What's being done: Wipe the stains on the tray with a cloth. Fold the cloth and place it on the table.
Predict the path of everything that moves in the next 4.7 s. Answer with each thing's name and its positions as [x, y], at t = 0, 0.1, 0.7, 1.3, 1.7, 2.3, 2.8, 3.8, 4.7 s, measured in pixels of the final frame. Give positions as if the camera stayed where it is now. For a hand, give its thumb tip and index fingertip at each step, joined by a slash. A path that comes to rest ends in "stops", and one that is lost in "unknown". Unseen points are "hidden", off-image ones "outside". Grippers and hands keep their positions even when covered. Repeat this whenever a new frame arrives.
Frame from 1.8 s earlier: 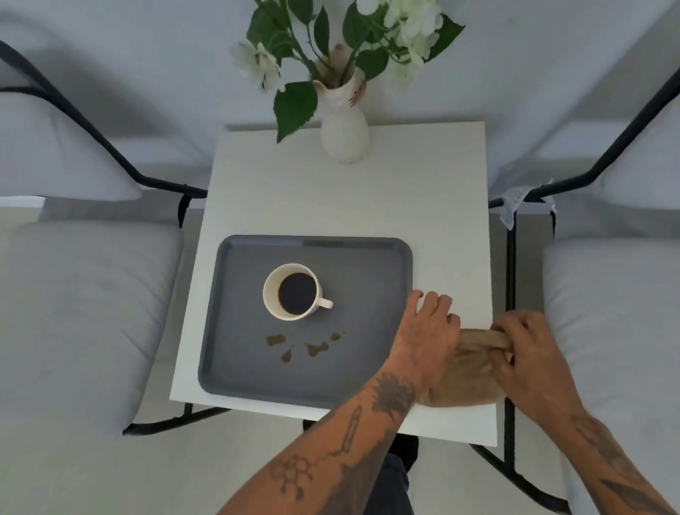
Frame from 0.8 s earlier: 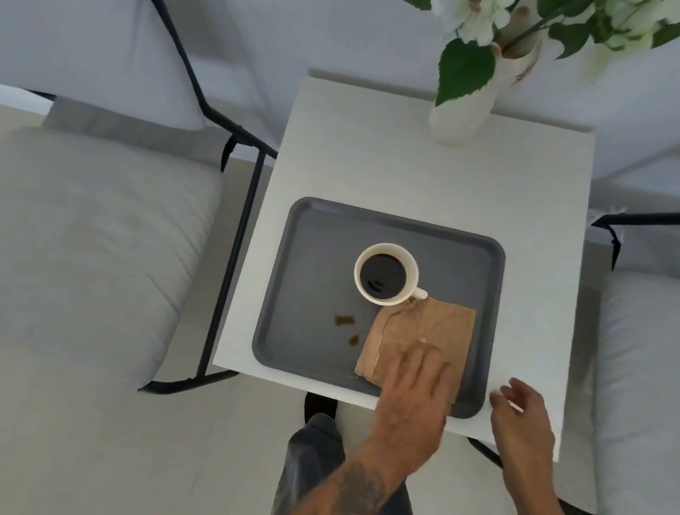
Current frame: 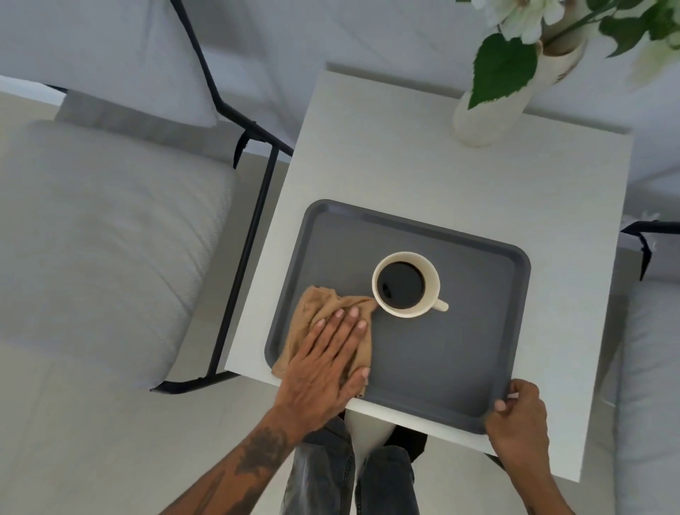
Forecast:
brown cloth: [324, 334] [316, 326] [323, 274] [344, 327] [370, 347] [438, 415] outside [427, 358] [307, 376]
gray tray: [399, 313] [401, 314] [414, 297] [411, 296] [408, 293] [408, 295] [408, 295] [419, 304] [414, 303]
left hand: [363, 365]/[356, 319] [348, 352]/[340, 308] [356, 291]/[351, 254] [381, 366]/[383, 328] [346, 303]/[320, 285] [420, 431]/[411, 411] [454, 432]/[452, 424] [285, 336]/[286, 326] [277, 339]/[281, 325]
right hand: [499, 410]/[507, 390] [503, 411]/[508, 389] [488, 386]/[503, 387] [494, 386]/[501, 393] [489, 385]/[501, 386] [413, 413]/[437, 352] outside [390, 368]/[400, 348] [295, 372]/[281, 359]

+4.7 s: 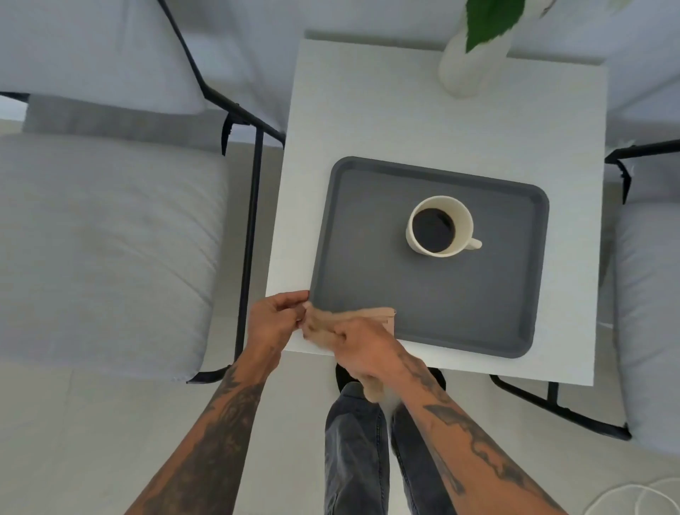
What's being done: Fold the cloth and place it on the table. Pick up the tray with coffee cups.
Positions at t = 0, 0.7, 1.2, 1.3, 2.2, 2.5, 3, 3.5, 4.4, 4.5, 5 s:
brown cloth: [351, 331] [554, 386] [526, 427] [525, 436] [512, 324] [537, 330] [556, 326] [552, 336] stops
gray tray: [430, 255] [419, 269] [419, 269] [419, 269] [419, 269] [412, 270] [403, 270] stops
white coffee cup: [440, 226] [440, 226] [440, 226] [440, 226] [440, 226] [440, 226] [440, 226] [415, 241] [419, 258] stops
left hand: [307, 309]/[307, 296] [295, 341]/[288, 332] [609, 472]/[617, 457] [612, 465]/[617, 445] [347, 326]/[338, 308] [319, 296]/[303, 279] [301, 295]/[292, 282] [401, 270]/[393, 205] [328, 274]/[311, 248] [329, 281]/[311, 252] [340, 285]/[320, 248]
right hand: [333, 333]/[316, 325] [658, 438]/[626, 408] outside outside [569, 327]/[571, 311] [543, 319]/[546, 299] [547, 304]/[542, 285] [429, 271]/[443, 225] [500, 289]/[510, 274] [494, 296]/[504, 278] [485, 291]/[499, 262]

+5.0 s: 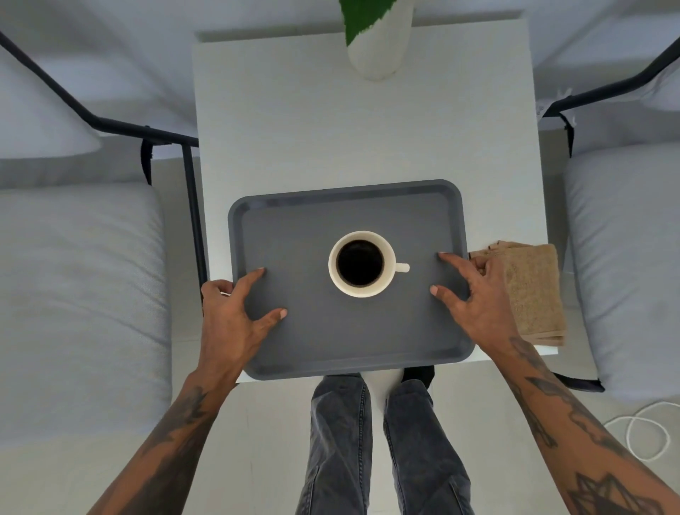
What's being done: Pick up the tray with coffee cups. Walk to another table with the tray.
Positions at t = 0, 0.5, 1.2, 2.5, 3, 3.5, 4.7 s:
gray tray: [350, 278] [363, 258] hidden hidden hidden hidden hidden
white coffee cup: [362, 263] [389, 208] hidden hidden hidden hidden hidden
left hand: [285, 308]/[258, 272] [229, 316]/[181, 225] unknown
right hand: [434, 284]/[444, 252] [530, 267]/[550, 199] unknown

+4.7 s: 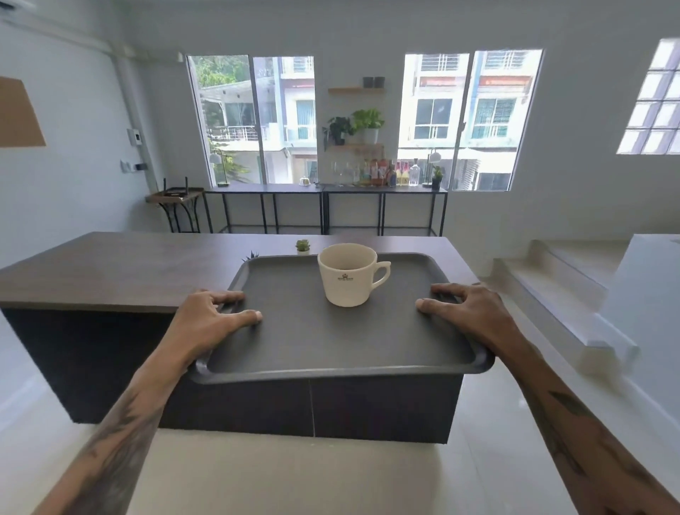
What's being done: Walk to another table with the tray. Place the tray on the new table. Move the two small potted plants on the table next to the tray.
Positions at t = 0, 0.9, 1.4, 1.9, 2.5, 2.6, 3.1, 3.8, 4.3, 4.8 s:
gray tray: [340, 314] [338, 281] [333, 287] stops
white coffee cup: [347, 275] [340, 264] [336, 269] stops
left hand: [261, 315]/[248, 295] [300, 282]/[290, 272] [299, 283]/[289, 278] [332, 262]/[324, 249] [333, 263]/[328, 252] [333, 264]/[328, 252] [334, 262]/[327, 250] [319, 236]/[315, 229] [261, 258]/[240, 255] [266, 272]/[255, 271]
right hand: [419, 301]/[429, 287] [371, 276]/[381, 270] [364, 278]/[373, 279] [338, 259]/[346, 249] [335, 261]/[343, 251] [335, 261]/[343, 251] [335, 260]/[344, 250] [352, 235]/[360, 232] [303, 243]/[317, 234] [297, 249]/[305, 241]

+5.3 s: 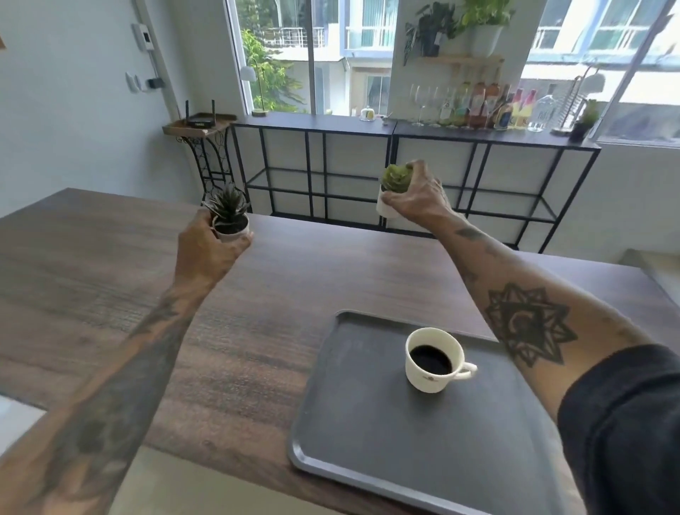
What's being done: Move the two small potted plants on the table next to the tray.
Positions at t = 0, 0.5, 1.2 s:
spiky dark succulent in white pot: [229, 216] [530, 226] [626, 383]
light green rosette succulent in white pot: [394, 190] outside outside
left hand: [255, 238]/[232, 218] [547, 255]/[539, 231] [660, 424]/[628, 386]
right hand: [383, 193]/[404, 170] outside outside

